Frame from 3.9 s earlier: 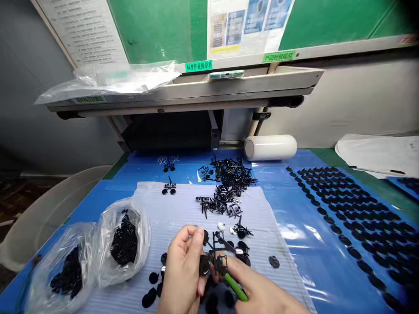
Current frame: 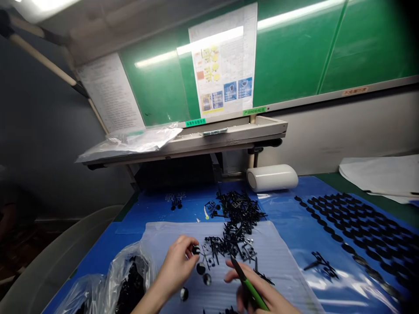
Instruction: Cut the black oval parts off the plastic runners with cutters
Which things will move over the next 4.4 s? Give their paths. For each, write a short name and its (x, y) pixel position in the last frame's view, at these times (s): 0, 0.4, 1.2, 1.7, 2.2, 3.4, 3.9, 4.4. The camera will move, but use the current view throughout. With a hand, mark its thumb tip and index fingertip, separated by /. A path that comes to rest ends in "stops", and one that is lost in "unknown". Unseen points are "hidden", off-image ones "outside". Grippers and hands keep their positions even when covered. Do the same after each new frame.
green-handled cutters: (247, 283) outside outside outside outside (241, 274) (245, 276) (250, 279)
black plastic runner with ovals: (205, 257) (224, 284) (230, 303) (233, 301) (224, 272) hidden hidden hidden
black plastic runner with ovals: (176, 203) (176, 203) (176, 203) (176, 203) (176, 203) (176, 203) (176, 200) (228, 256)
left hand: (198, 253)/(200, 247) (213, 273)/(215, 286) (223, 278)/(230, 309) (225, 276)/(229, 307) (214, 278)/(218, 310) (206, 282)/(194, 298) (179, 204)/(177, 200) (220, 260)/(225, 250)
right hand: outside/(224, 277) outside/(221, 294) outside outside outside (251, 292)/(236, 282) unknown

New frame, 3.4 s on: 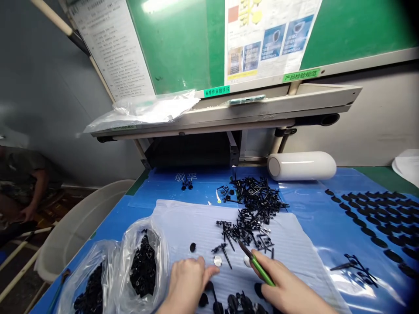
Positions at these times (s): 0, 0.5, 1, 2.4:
green-handled cutters: (258, 266) (266, 272) (277, 280) outside
black plastic runner with ovals: (187, 183) (188, 181) (256, 254) (270, 313)
left hand: (217, 268)/(205, 281) (190, 185)/(187, 182) (239, 253)/(244, 242) (243, 274)/(241, 299)

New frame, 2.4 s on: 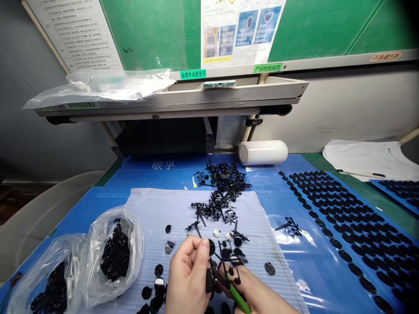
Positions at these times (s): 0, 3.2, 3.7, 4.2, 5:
green-handled cutters: (236, 295) hidden hidden (241, 313) outside
black plastic runner with ovals: hidden hidden hidden (212, 283) (215, 295)

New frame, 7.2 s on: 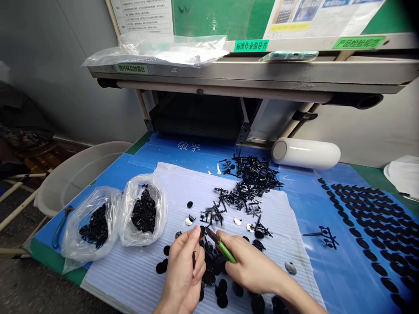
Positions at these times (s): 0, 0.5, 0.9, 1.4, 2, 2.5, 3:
green-handled cutters: (223, 247) (259, 232) (301, 272) outside (244, 305) (150, 251) (137, 244)
black runner with small clips: hidden hidden (218, 253) (210, 246) (210, 271) (132, 227) (110, 233)
left hand: (200, 223)/(197, 243) (257, 303)/(238, 313) (223, 266)/(220, 267) (208, 249)/(204, 240) (201, 294)/(219, 292) (117, 226)/(118, 221) (112, 230)/(127, 227)
right hand: (233, 266)/(219, 255) (256, 247)/(248, 234) (288, 281)/(279, 265) outside outside/(214, 296) (126, 273)/(138, 237) (107, 283)/(115, 249)

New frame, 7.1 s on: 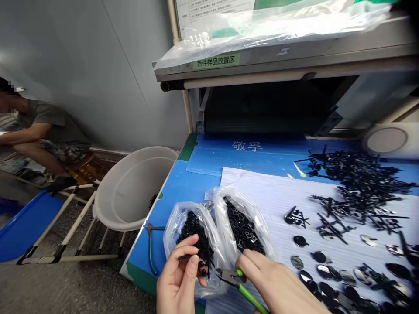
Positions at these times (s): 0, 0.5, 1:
green-handled cutters: (241, 286) (268, 289) (271, 288)
black runner with small clips: (200, 263) (252, 260) (252, 261)
left hand: (195, 251)/(196, 251) (246, 247)/(239, 245) (247, 246)/(242, 247)
right hand: (273, 309)/(243, 283) (293, 312)/(259, 273) (287, 300)/(263, 275)

